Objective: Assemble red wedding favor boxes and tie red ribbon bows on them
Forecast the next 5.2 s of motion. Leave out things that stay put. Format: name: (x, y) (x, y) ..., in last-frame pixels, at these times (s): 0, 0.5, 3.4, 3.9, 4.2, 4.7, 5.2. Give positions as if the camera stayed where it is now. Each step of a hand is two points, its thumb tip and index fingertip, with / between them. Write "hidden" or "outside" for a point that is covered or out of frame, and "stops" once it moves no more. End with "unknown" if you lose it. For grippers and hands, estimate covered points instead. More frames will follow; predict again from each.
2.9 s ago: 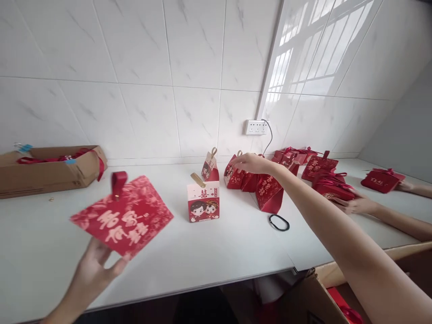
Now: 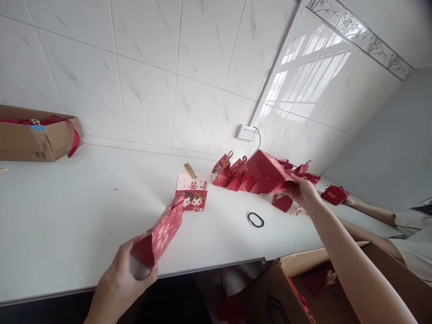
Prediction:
red triangular favor box with gold lettering: (269, 173) hidden (209, 168) stops
red floral triangular favor box: (236, 176) hidden hidden (273, 241) (272, 222) (245, 153) (234, 176)

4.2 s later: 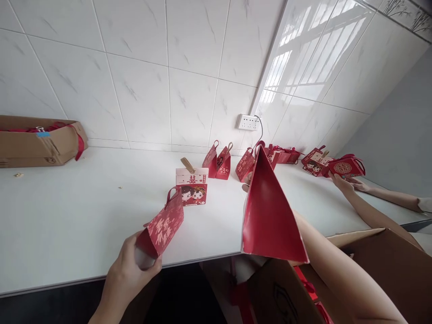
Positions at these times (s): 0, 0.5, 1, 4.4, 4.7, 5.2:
red floral triangular favor box with large calligraphy: (163, 226) (163, 228) (162, 230) (186, 131) (189, 133) (183, 130)
red floral triangular favor box: (270, 212) (244, 144) (236, 168) hidden hidden hidden
left hand: (156, 250)/(143, 232) (151, 251)/(143, 233) (151, 252)/(145, 233) (178, 126)/(183, 120) (185, 140)/(184, 120) (165, 128)/(149, 98)
right hand: (252, 172)/(250, 179) (255, 142)/(254, 149) (252, 154)/(261, 152) (195, 134)/(186, 128) (215, 121)/(187, 122) (204, 143)/(193, 139)

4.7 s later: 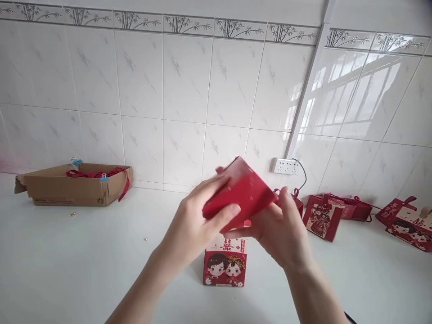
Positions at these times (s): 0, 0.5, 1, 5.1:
red floral triangular favor box with large calligraphy: (238, 193) (232, 188) (236, 220) (291, 210)
left hand: (235, 205)/(231, 177) (211, 189)/(197, 156) (220, 193)/(214, 179) (194, 216)/(173, 199)
right hand: (275, 183)/(233, 178) (258, 209)/(237, 196) (245, 220)/(240, 204) unknown

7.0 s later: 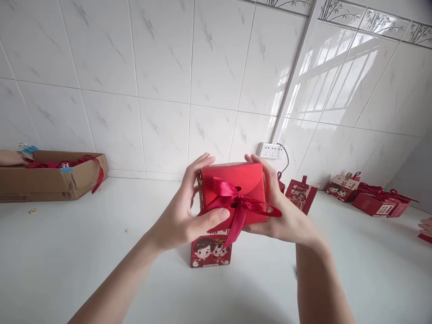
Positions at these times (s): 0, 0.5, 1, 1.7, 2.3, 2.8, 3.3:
red gift box with ribbon bow: (233, 195) (237, 181) (235, 183) (223, 196) (195, 187) (208, 193) (212, 194)
left hand: (226, 210)/(214, 161) (207, 184)/(200, 189) (229, 224)/(232, 220) (210, 183)/(195, 182) (154, 170)/(164, 180) (177, 191)/(177, 218) (180, 185)/(182, 210)
right hand: (235, 230)/(252, 153) (235, 211)/(258, 150) (236, 207)/(259, 150) (227, 225)/(238, 160) (242, 228)/(234, 202) (247, 194)/(248, 209) (246, 180)/(239, 197)

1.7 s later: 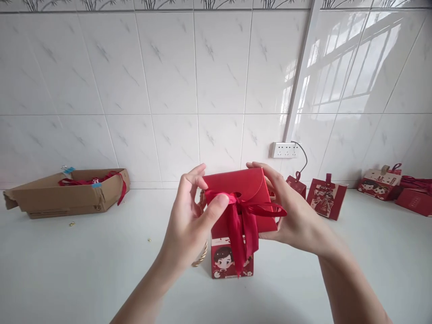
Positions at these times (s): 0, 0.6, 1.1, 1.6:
red gift box with ribbon bow: (238, 202) (209, 197) (222, 201) (226, 202)
left hand: (223, 191)/(208, 190) (171, 183)/(180, 191) (192, 201)/(195, 227) (195, 194)/(198, 219)
right hand: (245, 232)/(250, 164) (261, 237)/(250, 209) (263, 200)/(265, 215) (260, 184)/(255, 203)

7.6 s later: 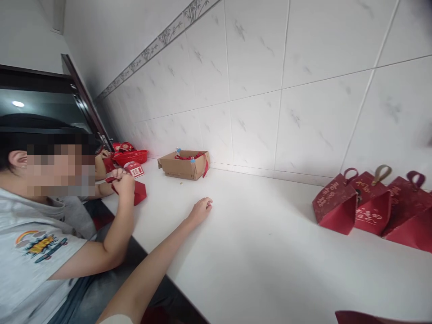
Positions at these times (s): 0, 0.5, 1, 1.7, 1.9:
cartoon couple favor box with gold loop: hidden hidden (370, 262) (350, 254) (354, 255)
left hand: (214, 205)/(213, 203) (211, 186)/(209, 183) (381, 190)/(377, 207) (366, 201)/(346, 200) (362, 202)/(342, 201)

